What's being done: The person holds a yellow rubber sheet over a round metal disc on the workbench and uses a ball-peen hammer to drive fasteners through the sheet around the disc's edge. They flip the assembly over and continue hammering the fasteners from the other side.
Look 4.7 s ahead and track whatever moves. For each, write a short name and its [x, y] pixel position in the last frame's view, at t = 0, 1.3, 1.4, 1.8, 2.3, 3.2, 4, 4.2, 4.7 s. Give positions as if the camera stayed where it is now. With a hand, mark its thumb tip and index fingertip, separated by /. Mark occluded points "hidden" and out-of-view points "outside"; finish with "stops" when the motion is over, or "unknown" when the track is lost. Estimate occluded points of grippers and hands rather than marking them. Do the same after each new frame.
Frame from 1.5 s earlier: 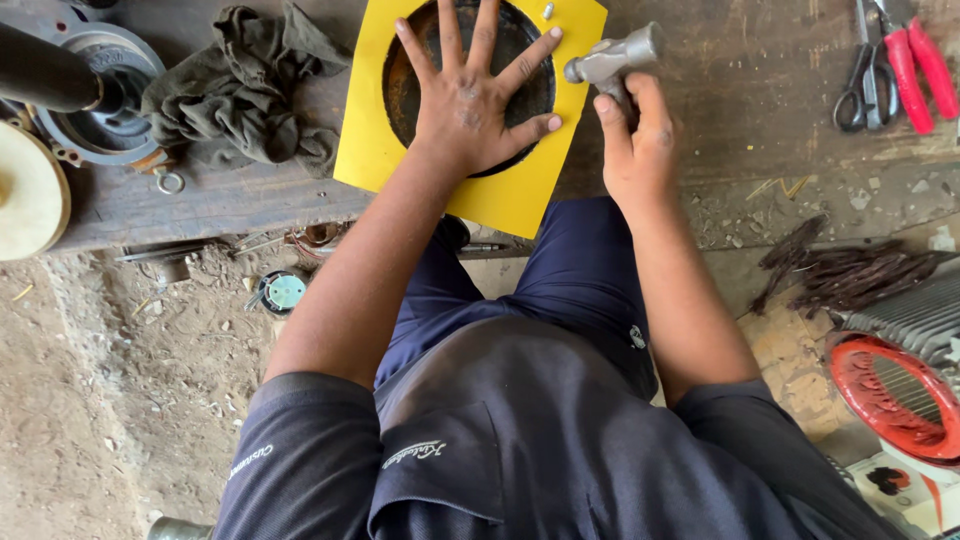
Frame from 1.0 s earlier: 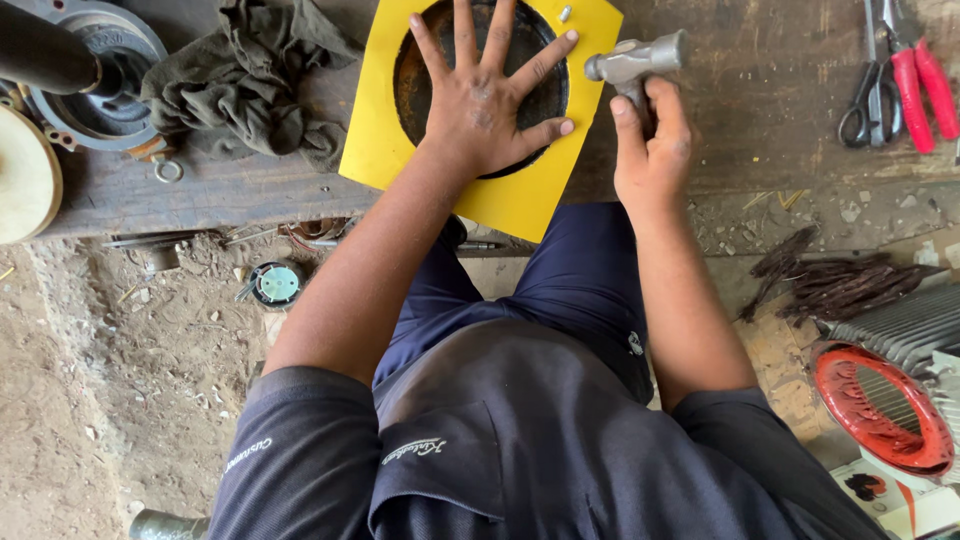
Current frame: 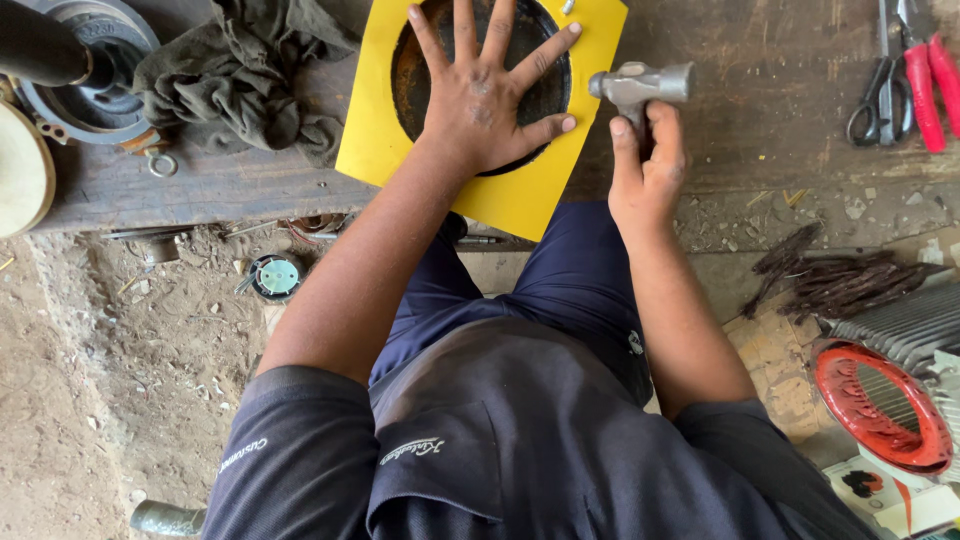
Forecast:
ball-peen hammer: [633, 99] [640, 58] [628, 59] [632, 53] [628, 44] [648, 24] [645, 25] [648, 20] [638, 28]
right hand: [617, 121]/[632, 107] [633, 84]/[640, 68] [629, 79]/[636, 63] [631, 73]/[639, 60] [625, 65]/[633, 53] [636, 49]/[652, 35] [642, 58]/[650, 38] [646, 54]/[652, 34] [641, 56]/[647, 40]

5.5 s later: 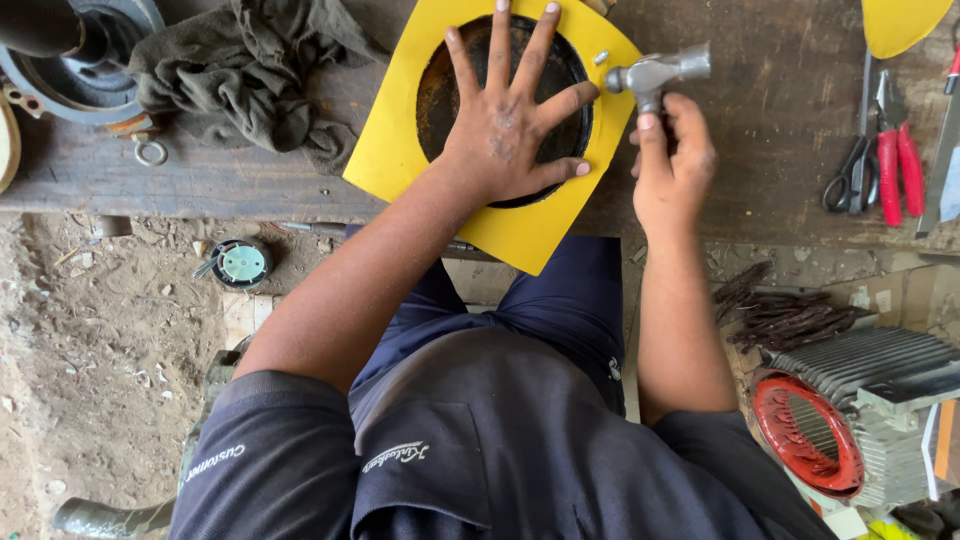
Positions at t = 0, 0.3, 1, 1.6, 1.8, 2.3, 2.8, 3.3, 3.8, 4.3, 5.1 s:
ball-peen hammer: [648, 89] [650, 91] [653, 77] [642, 80] [643, 81] [647, 85] [649, 101] [663, 92] [654, 111] [655, 109] [648, 105]
left hand: [594, 165]/[595, 83] [587, 168]/[592, 87] [587, 168]/[572, 70] [588, 165]/[572, 67] [589, 164]/[572, 66] [588, 167]/[570, 68] [589, 164]/[579, 72] [587, 163]/[587, 86] [591, 170]/[597, 89] stops
right hand: [650, 117]/[657, 100] [649, 116]/[657, 99] [651, 109]/[662, 88] [647, 107]/[657, 86] [647, 110]/[657, 86] [655, 111]/[661, 88] [653, 129]/[660, 105] [655, 133]/[672, 104] [678, 123]/[675, 86] [679, 112]/[666, 74] [664, 110]/[656, 75]

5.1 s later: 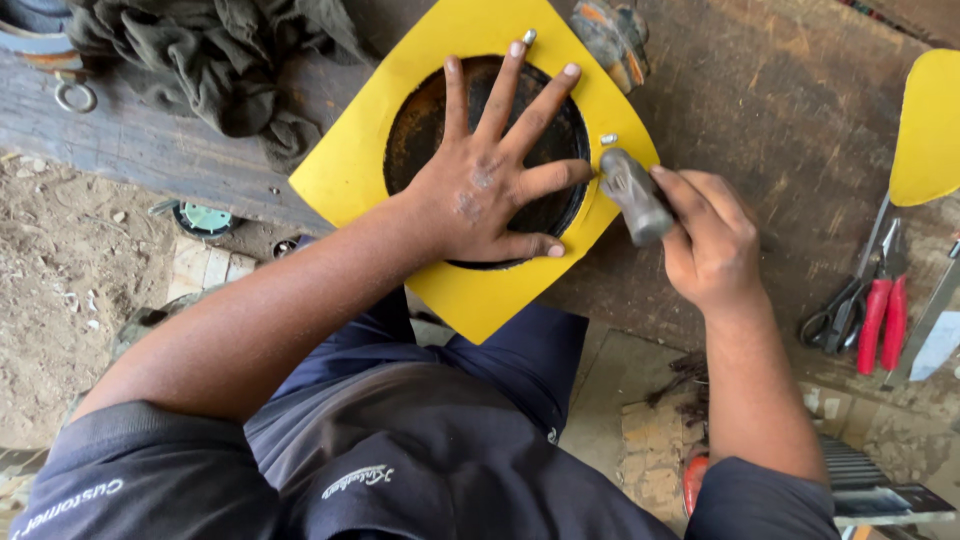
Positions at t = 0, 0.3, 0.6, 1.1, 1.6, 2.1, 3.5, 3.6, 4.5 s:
ball-peen hammer: [642, 197] [651, 191] [671, 185] [654, 169] [665, 174] [660, 169] [642, 189] [638, 193] [637, 200]
yellow rubber sheet with round hole: [480, 165] [481, 159] [486, 149] [492, 143] [491, 143] [492, 142] [486, 138] stops
dark round metal disc with studs: [487, 162] [489, 159] [495, 151] [502, 145] [502, 145] [503, 143] [491, 142] stops
left hand: [567, 250]/[591, 166] [567, 249]/[588, 164] [569, 240]/[591, 157] [573, 233]/[597, 147] [572, 233]/[595, 149] [573, 234]/[598, 144] [561, 233]/[588, 142] stops
right hand: [658, 206]/[658, 169] [674, 202]/[678, 166] [671, 207]/[686, 187] [654, 192]/[668, 169] [652, 195]/[663, 171] [657, 194]/[672, 172] [629, 224]/[662, 190] [622, 225]/[657, 193] [612, 232]/[647, 207]

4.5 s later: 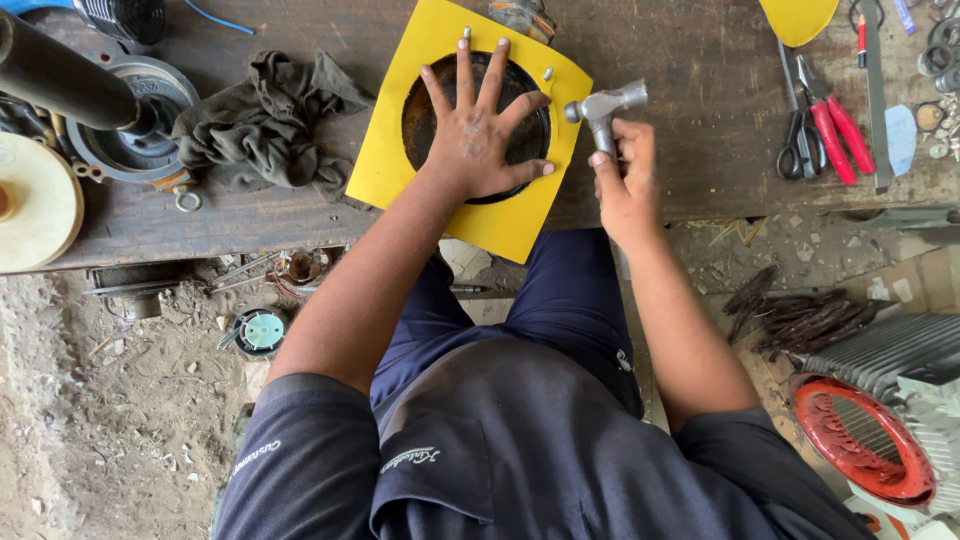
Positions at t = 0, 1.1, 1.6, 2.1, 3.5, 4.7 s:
ball-peen hammer: [602, 121] [597, 111] [587, 101] [595, 143] [592, 156] [590, 157]
right hand: [595, 154]/[612, 123] [594, 139]/[608, 109] [590, 127]/[602, 97] [597, 172]/[611, 144] [589, 190]/[603, 161] [582, 190]/[600, 164]

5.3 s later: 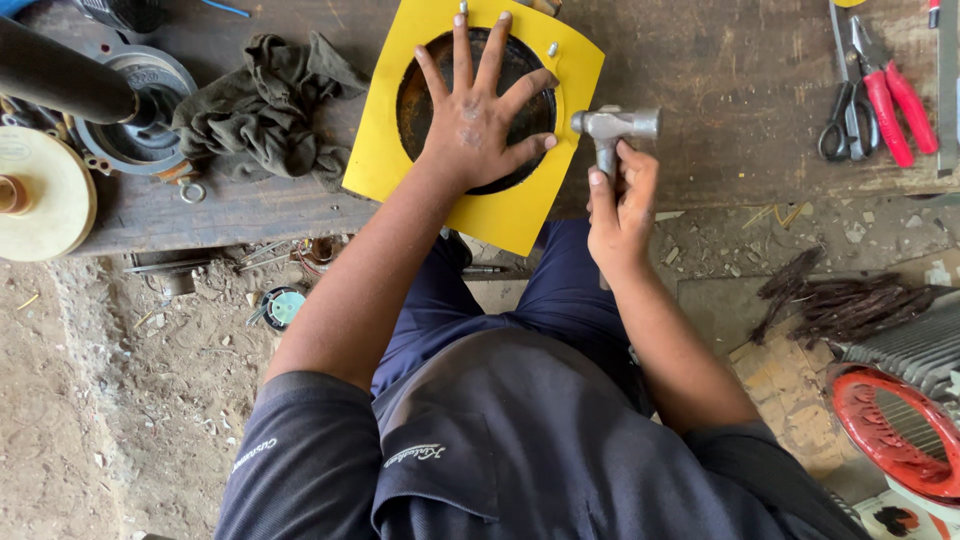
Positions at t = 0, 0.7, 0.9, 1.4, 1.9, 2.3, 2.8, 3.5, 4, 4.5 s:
ball-peen hammer: [606, 141] [597, 138] [595, 136] [603, 139] [596, 139] [600, 139] [608, 119] [604, 123] [612, 141] [613, 141]
left hand: [552, 144]/[547, 77] [553, 141]/[549, 74] [554, 141]/[547, 75] [551, 141]/[545, 75] [553, 140]/[546, 74] [554, 140]/[547, 73] [550, 139]/[545, 74] [551, 140]/[545, 73] [543, 147]/[541, 72] [548, 127]/[525, 49]
right hand: [593, 175]/[613, 147] [590, 174]/[610, 146] [589, 172]/[611, 144] [589, 175]/[608, 147] [591, 176]/[611, 146] [593, 174]/[614, 147] [619, 160]/[624, 123] [621, 159]/[622, 127] [605, 177]/[619, 146] [610, 173]/[630, 143]

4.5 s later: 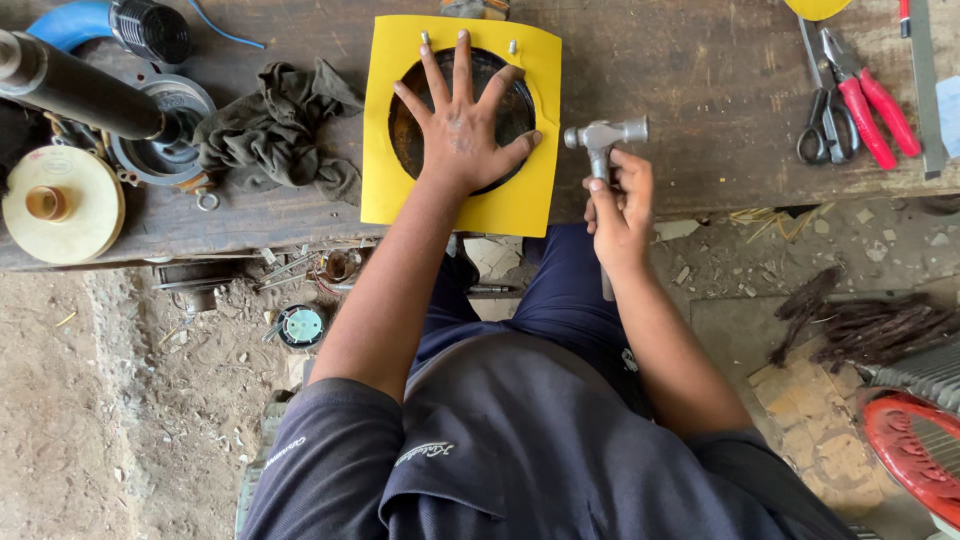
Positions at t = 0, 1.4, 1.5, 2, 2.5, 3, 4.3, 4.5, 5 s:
ball-peen hammer: [598, 152] [589, 131] [595, 127] [590, 157] [581, 166] [590, 160] stops
right hand: [596, 182]/[615, 153] [593, 162]/[605, 132] [597, 160]/[612, 131] [585, 185]/[602, 165] [579, 193]/[598, 177] [586, 190]/[602, 173] [594, 195]/[613, 176] [583, 200]/[603, 185] [585, 194]/[603, 180]

